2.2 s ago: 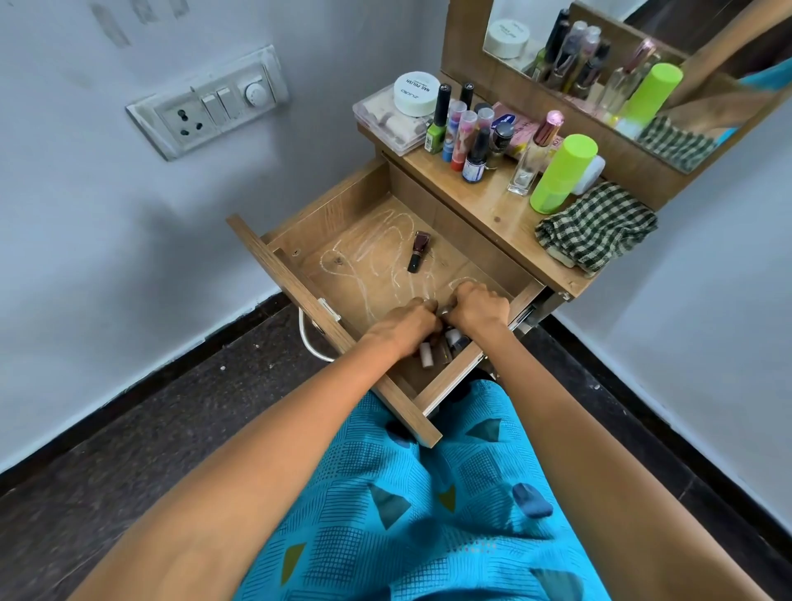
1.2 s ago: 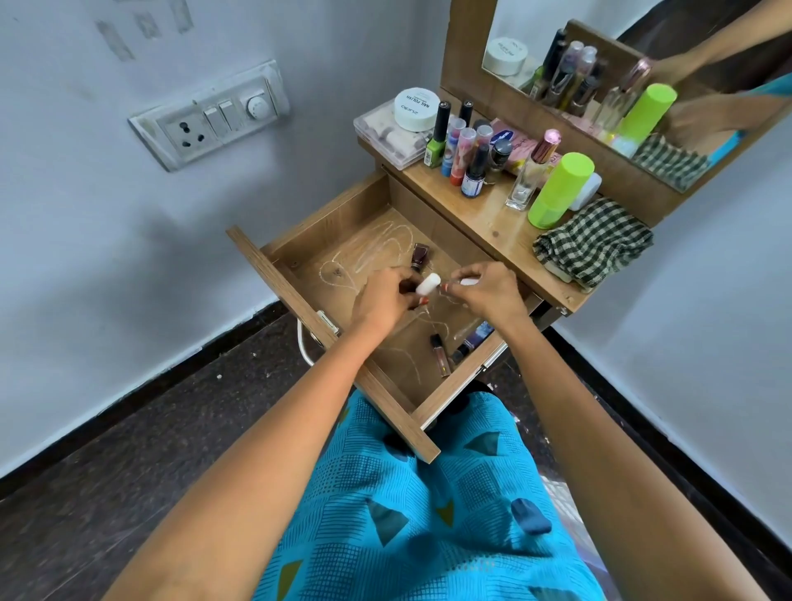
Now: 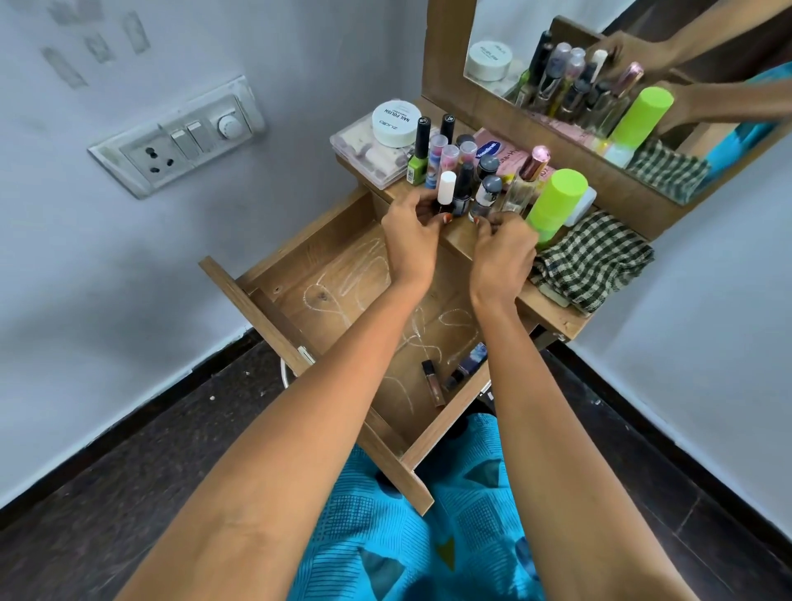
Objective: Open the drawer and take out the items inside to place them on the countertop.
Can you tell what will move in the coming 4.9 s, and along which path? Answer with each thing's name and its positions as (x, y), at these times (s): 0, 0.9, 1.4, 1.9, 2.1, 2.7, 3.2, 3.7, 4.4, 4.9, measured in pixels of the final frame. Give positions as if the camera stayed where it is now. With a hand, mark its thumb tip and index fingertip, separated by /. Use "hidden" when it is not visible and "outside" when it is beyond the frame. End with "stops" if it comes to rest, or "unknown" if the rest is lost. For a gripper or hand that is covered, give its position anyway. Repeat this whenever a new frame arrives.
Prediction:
peach lip gloss tube with black end: (433, 383) (433, 383) (433, 383) (424, 364) (420, 356) (408, 332) (419, 266) (434, 216) (460, 206) (461, 207)
blue bottle with silver cap: (469, 364) (469, 364) (469, 364) (458, 353) (453, 349) (439, 335) (472, 248) (490, 212) (485, 202) (485, 202)
left hand: (444, 217)/(436, 193) (419, 232)/(419, 205) (405, 308)/(420, 290) (429, 371)/(417, 358) (420, 372)/(412, 357) (413, 338)/(398, 333) (413, 255)/(411, 263) (446, 220)/(440, 213) (457, 221)/(451, 211) (437, 238)/(437, 225)
right hand: (487, 217)/(491, 220) (482, 224)/(484, 224) (464, 293)/(461, 290) (452, 365)/(452, 357) (450, 361)/(448, 356) (438, 345)/(438, 336) (469, 242)/(475, 220) (490, 205)/(500, 189) (480, 219)/(501, 196) (482, 240)/(490, 225)

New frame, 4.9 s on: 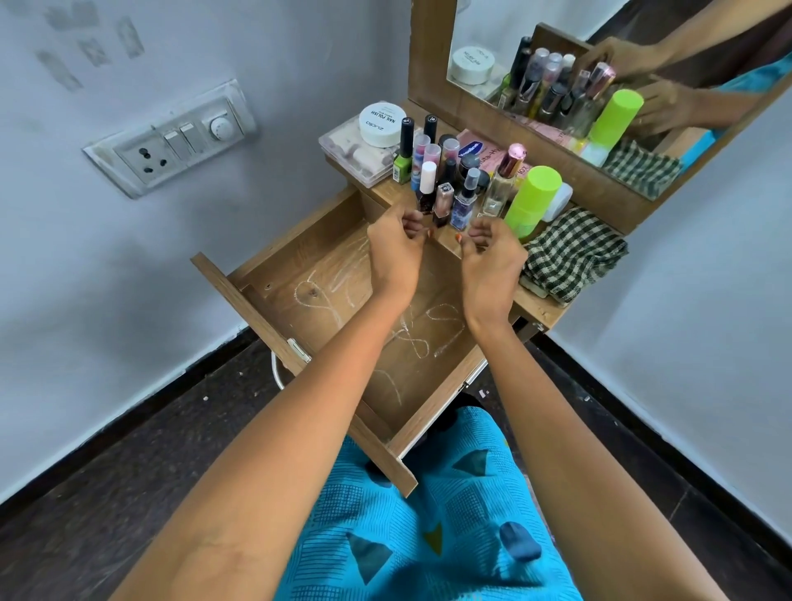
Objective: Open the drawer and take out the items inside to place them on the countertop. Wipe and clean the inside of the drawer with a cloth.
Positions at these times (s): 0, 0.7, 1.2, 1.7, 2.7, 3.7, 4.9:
maroon nail polish with black cap: hidden (392, 278) (389, 281) (399, 264) (482, 214) stops
checkered cloth: (572, 253) (572, 253) (572, 253) (572, 253) (572, 253) (572, 253) (554, 294)
left hand: (421, 234)/(421, 221) (340, 270)/(338, 252) (314, 300)/(292, 275) (310, 299)/(261, 271) (302, 311)/(237, 289) (473, 272)/(464, 245) (525, 285)/(512, 279)
right hand: (464, 235)/(472, 221) (404, 287)/(386, 272) (400, 280)/(388, 270) (394, 268)/(398, 252) (482, 223)/(490, 213) (592, 245)/(601, 231) (578, 272)/(596, 260)

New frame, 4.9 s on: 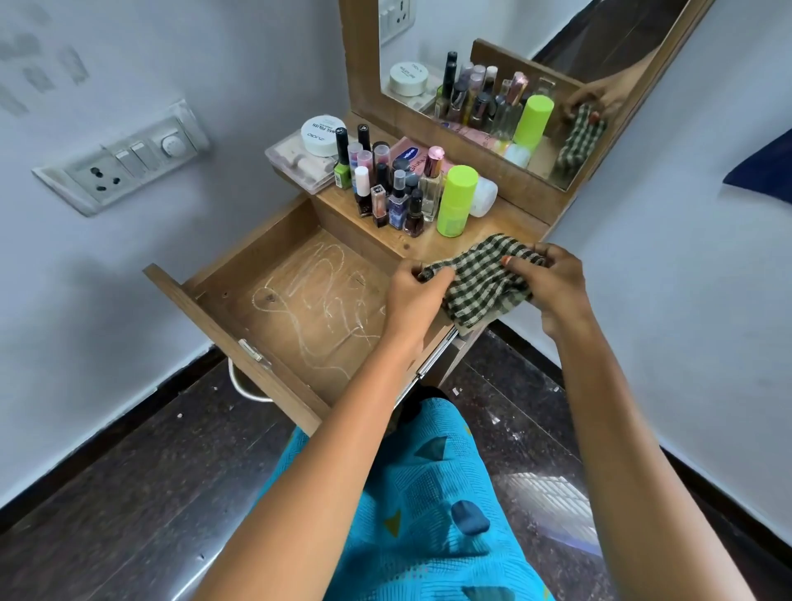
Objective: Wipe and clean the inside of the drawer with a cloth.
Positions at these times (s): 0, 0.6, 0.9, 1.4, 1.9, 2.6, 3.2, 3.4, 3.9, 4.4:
checkered cloth: (481, 280) (369, 320) (349, 315) (339, 314) (342, 313) (350, 273) (314, 248) (330, 268) (315, 246) (289, 265)
left hand: (452, 272)/(441, 268) (332, 325)/(346, 310) (350, 327)/(352, 321) (361, 328)/(346, 337) (236, 300)/(202, 277) (196, 307)/(157, 281) stops
right hand: (503, 259)/(518, 247) (380, 295)/(386, 280) (354, 290)/(351, 275) (347, 300)/(344, 278) (326, 336)/(340, 296) (329, 294)/(345, 255) (305, 267)/(311, 235) (320, 288)/(325, 253) (305, 261)/(310, 231) (275, 284)/(276, 257)

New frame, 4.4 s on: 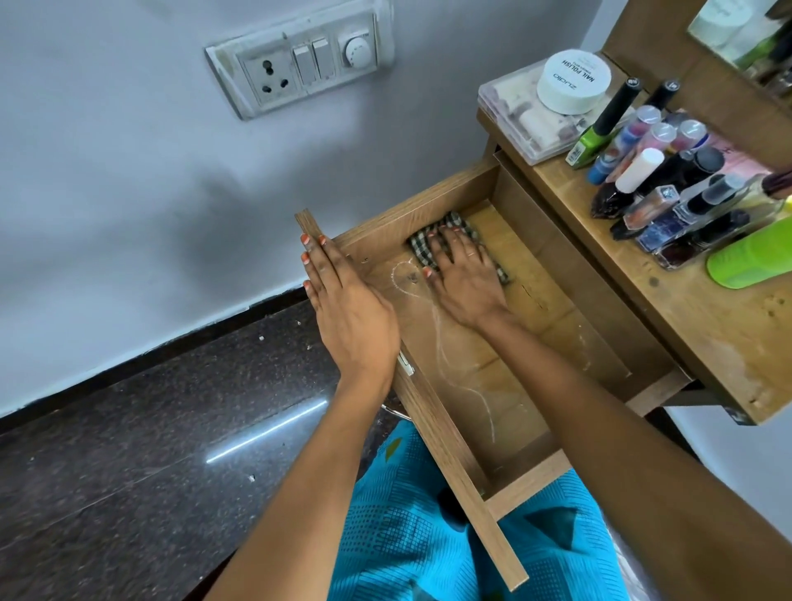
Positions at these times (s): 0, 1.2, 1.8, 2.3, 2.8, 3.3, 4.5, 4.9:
checkered cloth: (448, 244) (400, 269) (404, 270) (435, 253) (485, 248) (485, 233) (399, 266) (419, 294)
right hand: (428, 263)/(434, 228) (386, 301)/(369, 260) (398, 344)/(387, 297) (430, 261)/(418, 230) (481, 257)/(478, 219) (478, 243)/(477, 208) (382, 287)/(370, 255) (408, 321)/(381, 292)

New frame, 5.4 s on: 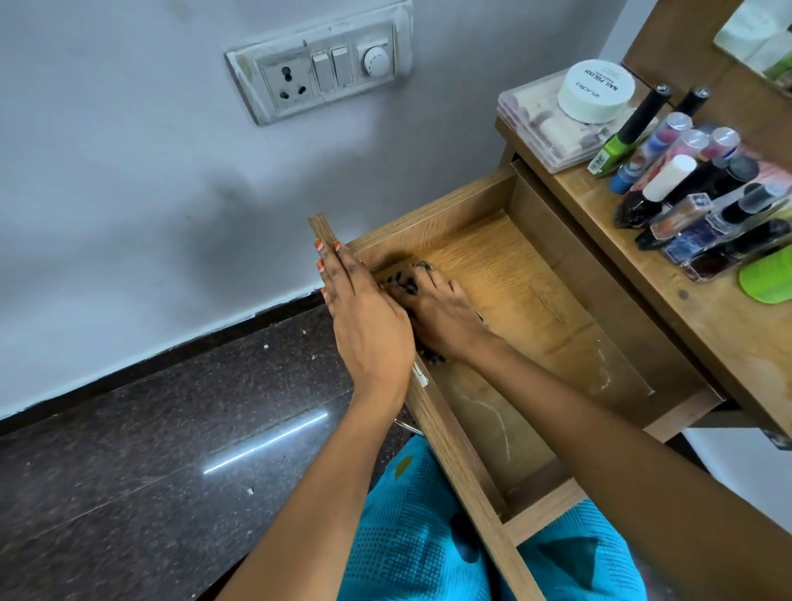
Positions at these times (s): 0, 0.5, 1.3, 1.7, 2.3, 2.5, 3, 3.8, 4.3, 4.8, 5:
checkered cloth: (413, 291) (416, 286) (481, 398) (458, 359) (504, 432) (506, 427) (497, 423) (578, 402) (518, 438) (588, 398) (520, 430)
right hand: (401, 305)/(382, 275) (392, 295)/(377, 274) (475, 406)/(454, 401) (418, 335)/(413, 319) (520, 434)/(487, 443) (502, 455)/(474, 431) (486, 445)/(476, 443) (594, 410)/(572, 427) (520, 459)/(499, 465) (595, 401)/(576, 413) (536, 437)/(501, 431)

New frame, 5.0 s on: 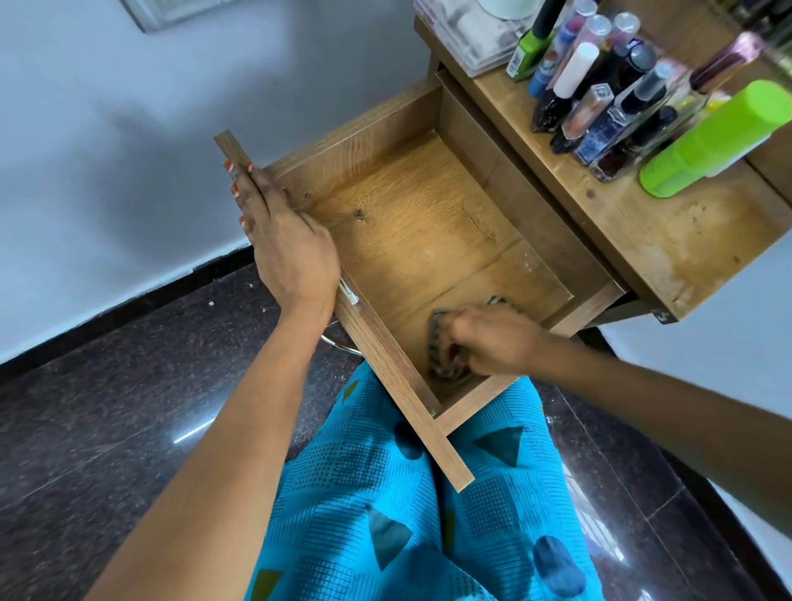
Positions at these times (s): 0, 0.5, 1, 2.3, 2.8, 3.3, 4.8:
checkered cloth: (453, 341) (424, 246) (434, 296) (518, 259) (484, 241) (493, 231) (511, 290)
right hand: (467, 345)/(437, 344) (435, 262)/(410, 241) (438, 322)/(413, 282) (513, 267)/(517, 244) (472, 259)/(467, 215) (479, 240)/(485, 199) (531, 278)/(527, 271)

